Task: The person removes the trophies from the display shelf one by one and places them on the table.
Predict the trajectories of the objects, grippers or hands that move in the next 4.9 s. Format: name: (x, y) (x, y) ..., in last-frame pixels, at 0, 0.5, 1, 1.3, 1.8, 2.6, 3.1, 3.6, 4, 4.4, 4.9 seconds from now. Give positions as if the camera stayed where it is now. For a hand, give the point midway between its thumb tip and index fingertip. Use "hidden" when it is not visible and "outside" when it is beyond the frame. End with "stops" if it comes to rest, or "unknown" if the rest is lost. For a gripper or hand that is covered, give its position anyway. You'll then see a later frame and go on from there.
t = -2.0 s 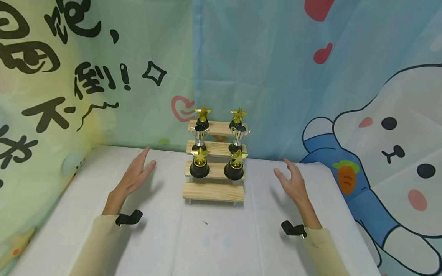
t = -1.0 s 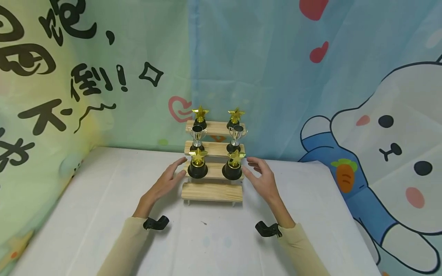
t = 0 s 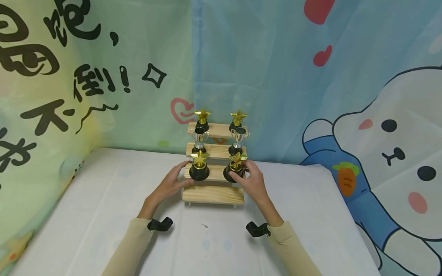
large gold star trophy: (235, 168) (237, 171) (238, 191) (239, 211) (238, 220) stops
right hand: (241, 167) (243, 171) (245, 189) (245, 206) (244, 217) (242, 216) (243, 215) (249, 215) (266, 188) (261, 161) (252, 146)

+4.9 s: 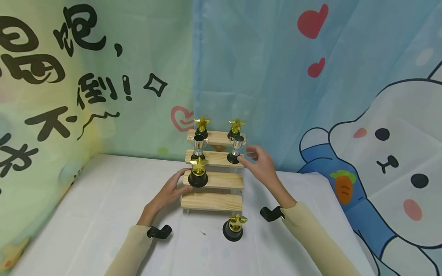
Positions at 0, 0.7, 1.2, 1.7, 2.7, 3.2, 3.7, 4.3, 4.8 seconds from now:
silver cup trophy: (235, 149) (236, 149) (237, 150) (243, 170) (239, 252) stops
right hand: (250, 153) (243, 153) (243, 155) (249, 174) (243, 250) (243, 248) (243, 247) (242, 247) (261, 238)

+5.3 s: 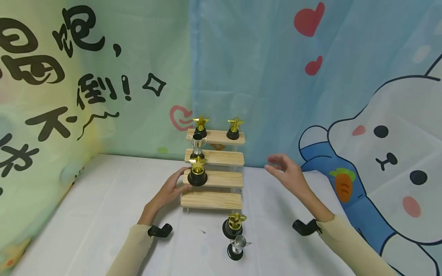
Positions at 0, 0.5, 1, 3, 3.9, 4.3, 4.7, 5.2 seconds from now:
small gold star trophy: (234, 128) (234, 128) (234, 129) hidden (238, 271) stops
right hand: (273, 161) (249, 133) (241, 133) unknown

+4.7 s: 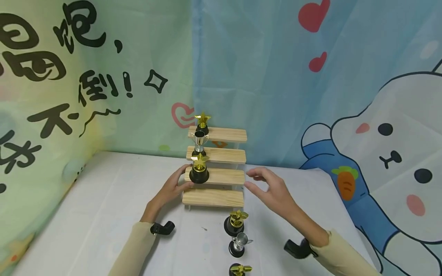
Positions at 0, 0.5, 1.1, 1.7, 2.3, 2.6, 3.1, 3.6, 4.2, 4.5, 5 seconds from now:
large gold star trophy: (200, 169) (200, 169) (199, 169) (198, 170) (200, 169) (200, 178) (195, 210) (195, 221) stops
right hand: (254, 178) (216, 162) (208, 166) (208, 167) (209, 167) (211, 175) (204, 206) (203, 215) (205, 215) stops

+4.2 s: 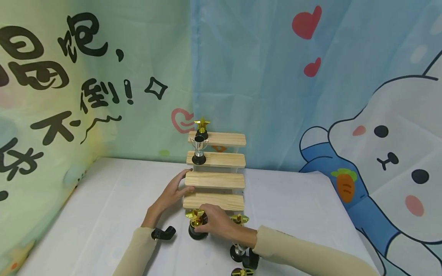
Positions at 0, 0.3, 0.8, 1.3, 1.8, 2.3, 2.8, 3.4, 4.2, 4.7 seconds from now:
silver cup trophy: (199, 150) (199, 150) (199, 150) (199, 150) (199, 150) (199, 151) (199, 151) (201, 160) (197, 220) (196, 236)
right hand: (206, 219) (208, 222) (207, 222) (214, 199) (219, 152) (208, 155) (208, 158) (208, 168) (202, 227) (202, 238)

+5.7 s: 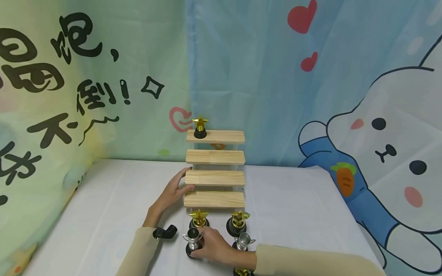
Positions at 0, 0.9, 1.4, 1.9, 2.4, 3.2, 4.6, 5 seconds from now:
small gold star trophy: (200, 127) (200, 127) (200, 127) (200, 127) (201, 128) (192, 159) (195, 266) (195, 265)
right hand: (201, 245) (205, 244) (217, 220) (216, 132) (210, 134) (201, 163) (202, 264) (202, 263)

